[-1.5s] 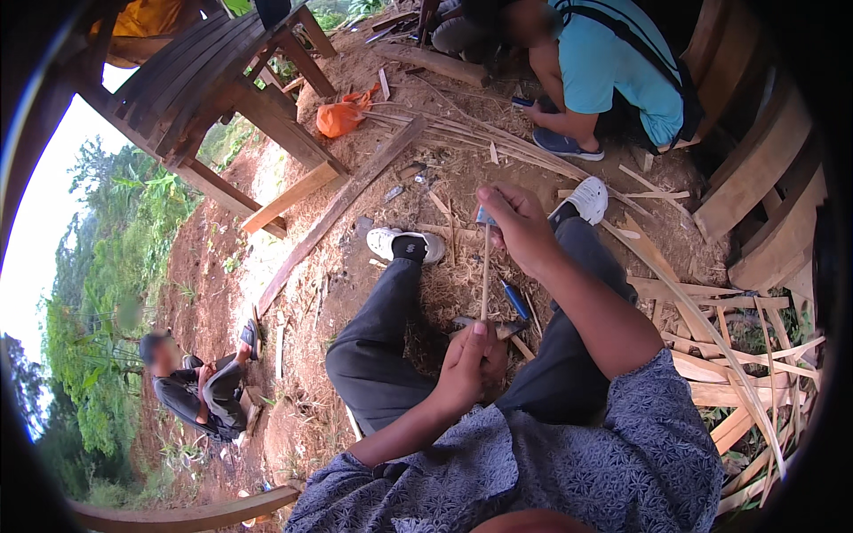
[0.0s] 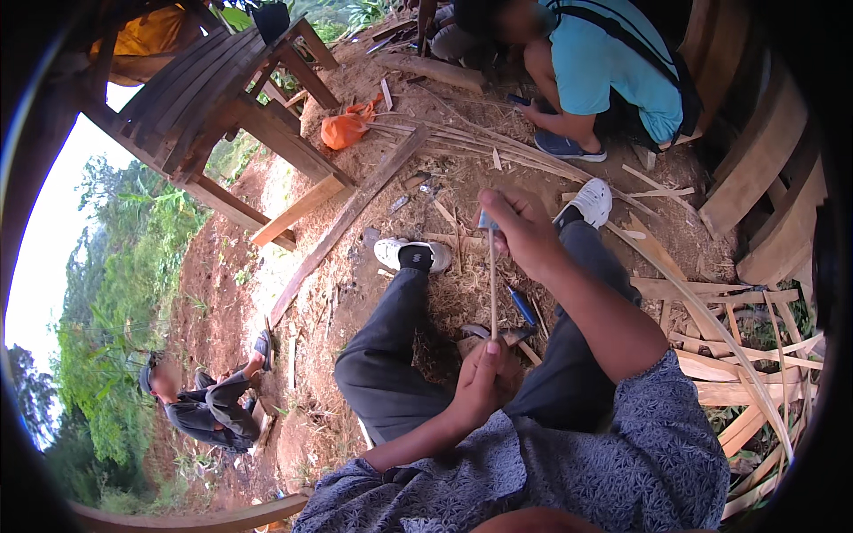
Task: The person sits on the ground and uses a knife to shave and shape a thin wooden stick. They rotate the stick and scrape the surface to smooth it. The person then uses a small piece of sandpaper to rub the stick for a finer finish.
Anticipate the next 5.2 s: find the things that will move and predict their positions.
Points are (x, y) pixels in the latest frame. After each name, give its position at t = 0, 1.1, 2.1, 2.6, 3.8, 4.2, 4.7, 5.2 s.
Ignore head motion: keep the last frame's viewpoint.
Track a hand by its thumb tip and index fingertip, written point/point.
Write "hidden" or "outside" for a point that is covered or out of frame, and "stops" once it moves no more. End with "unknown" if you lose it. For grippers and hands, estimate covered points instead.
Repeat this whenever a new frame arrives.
thin wooden stick: (493, 284) (476, 294) (473, 293) (472, 291) (450, 269) (442, 259) (443, 264) (453, 267)
small piece of blue-backed sandpaper: (488, 220) (495, 226) (494, 236) (489, 240) (456, 269) (447, 256) (457, 213) (459, 215)
left hand: (486, 334)/(494, 363) (465, 346)/(476, 361) (460, 346)/(468, 350) (461, 343)/(469, 348) (446, 322)/(459, 334) (439, 317)/(451, 325) (432, 317)/(447, 324) (445, 321)/(460, 328)
right hand: (489, 198)/(487, 221) (486, 210)/(481, 224) (484, 216)/(480, 230) (475, 218)/(475, 234) (442, 247)/(449, 263) (430, 242)/(442, 253) (444, 205)/(453, 210) (450, 198)/(451, 206)

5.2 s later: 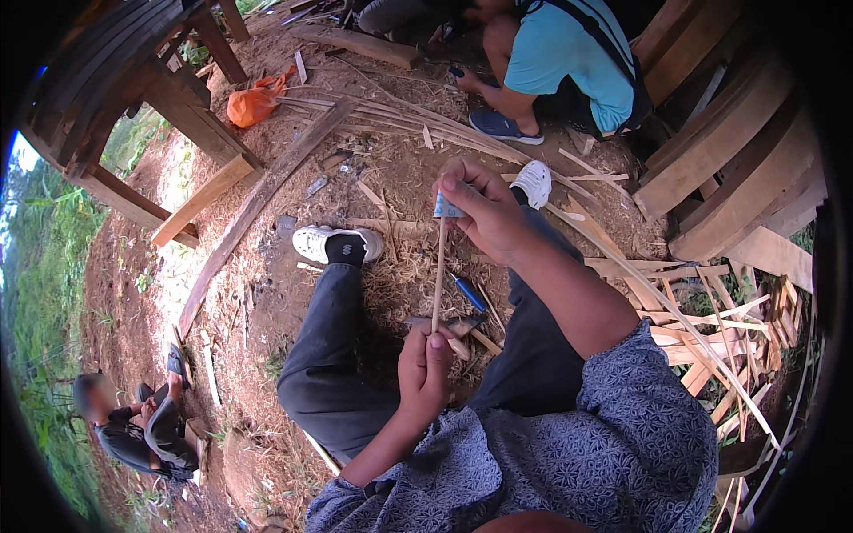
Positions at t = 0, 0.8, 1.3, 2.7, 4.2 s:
thin wooden stick: (440, 269) (435, 272) (413, 248) (445, 250) (462, 261)
small piece of blue-backed sandpaper: (448, 205) (442, 204) (422, 261) (447, 220) (471, 194)
left hand: (432, 333)/(447, 337) (432, 332)/(446, 336) (424, 324)/(439, 328) (446, 319)/(458, 324) (448, 321)/(455, 323)
right hand: (439, 184)/(434, 194) (436, 194)/(433, 207) (418, 236)/(422, 248) (439, 212)/(439, 221) (457, 188)/(456, 200)

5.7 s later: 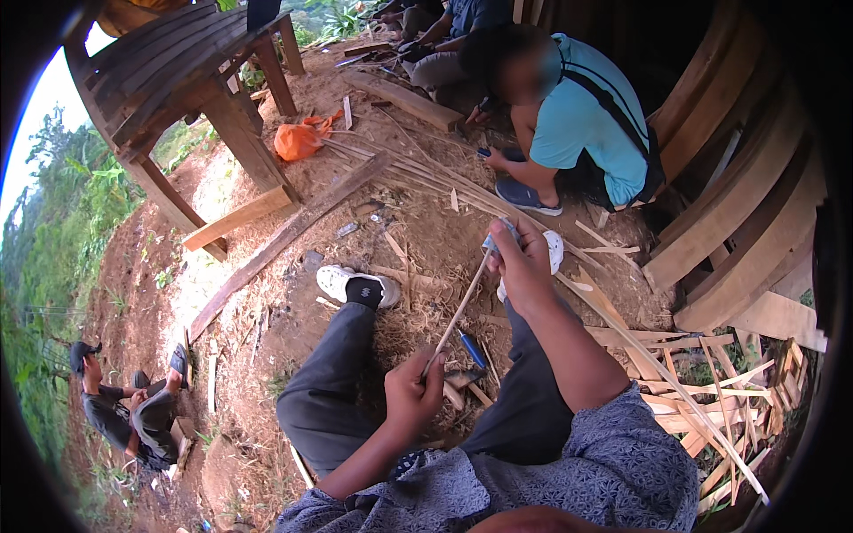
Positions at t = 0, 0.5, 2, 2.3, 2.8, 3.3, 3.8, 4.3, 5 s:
thin wooden stick: (460, 310) (453, 286) (449, 287) (455, 295) (450, 291) (458, 289) (450, 302) (432, 322) (375, 359)
small piece of blue-backed sandpaper: (497, 237) (463, 287) (501, 236) (508, 232) (476, 263) (488, 249) (536, 209) (474, 274) (473, 314)
left hand: (436, 353)/(442, 345) (432, 345)/(434, 333) (413, 345)/(413, 332) (417, 348)/(417, 334) (419, 343)/(420, 330) (428, 340)/(429, 327) (419, 353)/(422, 346) (405, 374)/(419, 371) (344, 387)/(343, 369)
right hand: (472, 243)/(471, 255) (454, 271)/(459, 283) (510, 217)/(492, 223) (519, 212)/(499, 222) (474, 249)/(471, 255) (482, 239)/(479, 248) (541, 192)/(539, 198) (467, 270)/(454, 265) (450, 319)/(445, 313)

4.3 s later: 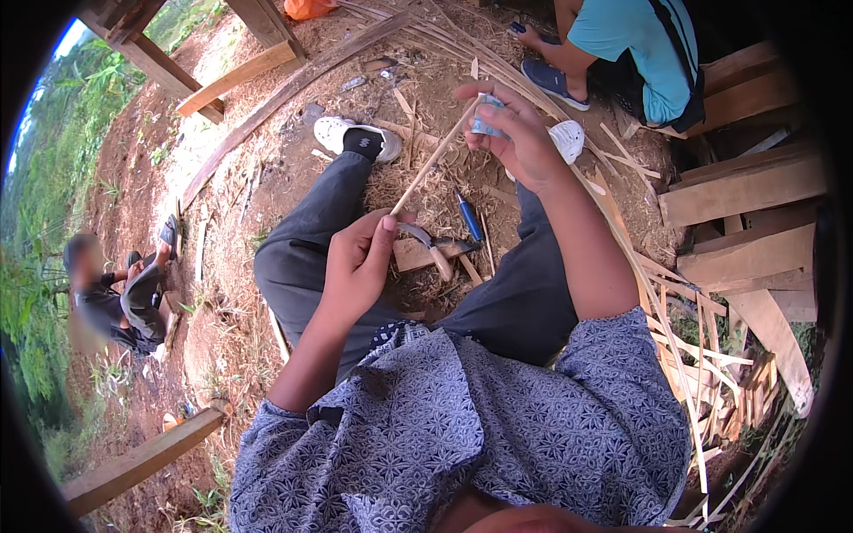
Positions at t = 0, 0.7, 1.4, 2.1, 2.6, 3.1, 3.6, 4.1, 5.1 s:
thin wooden stick: (431, 161) (358, 199) (332, 181) (326, 178) (349, 157) (334, 211) (362, 167) (379, 169) (374, 175)
small piece of blue-backed sandpaper: (488, 117) (477, 169) (457, 185) (456, 187) (432, 197) (417, 231) (455, 170) (458, 153) (465, 164)
left hand: (390, 218)/(407, 219) (318, 228)/(320, 207) (293, 188)/(295, 177) (278, 191)/(276, 167) (384, 171)/(403, 170) (253, 170)/(268, 163) (287, 187)/(293, 168) (313, 207)/(321, 208) (288, 200)/(311, 206)
right hand: (480, 109)/(466, 104) (452, 164)/(446, 159) (437, 202)/(437, 186) (430, 185)/(431, 183) (409, 199)/(411, 202) (403, 242)/(404, 246) (440, 151)/(437, 166) (450, 131)/(443, 140) (454, 139)/(450, 156)

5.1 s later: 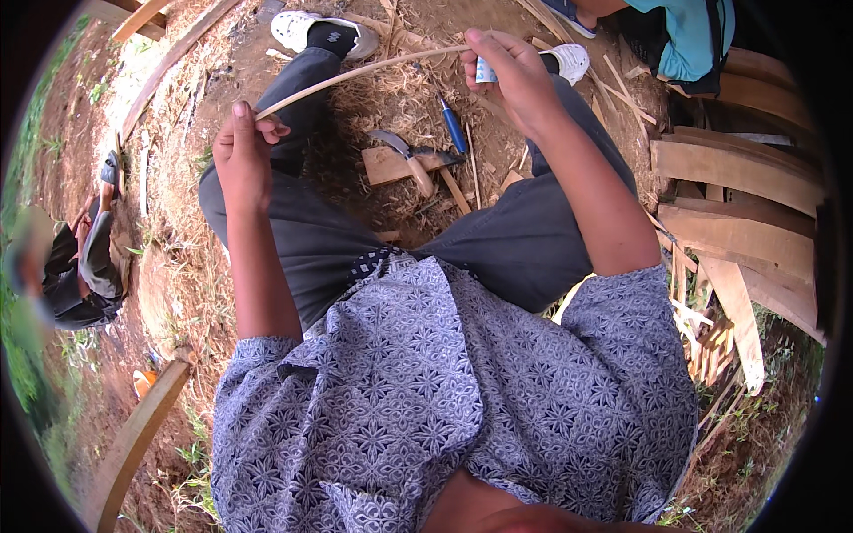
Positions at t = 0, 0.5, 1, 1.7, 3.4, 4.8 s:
thin wooden stick: (357, 71) (370, 111) (330, 184) (355, 169) (369, 181) (368, 182)
small piece of blue-backed sandpaper: (485, 69) (486, 112) (493, 146) (497, 174) stops
left hand: (238, 109)/(268, 113) (395, 106)/(397, 100) (360, 172)/(356, 168) (377, 168)/(369, 167) (386, 175)/(376, 175) (384, 176)/(378, 175)
right hand: (473, 37)/(460, 56) (470, 83)/(462, 102) (474, 161)/(484, 166) (411, 166)/(417, 151) (400, 173)/(406, 171) (404, 173)/(409, 170)

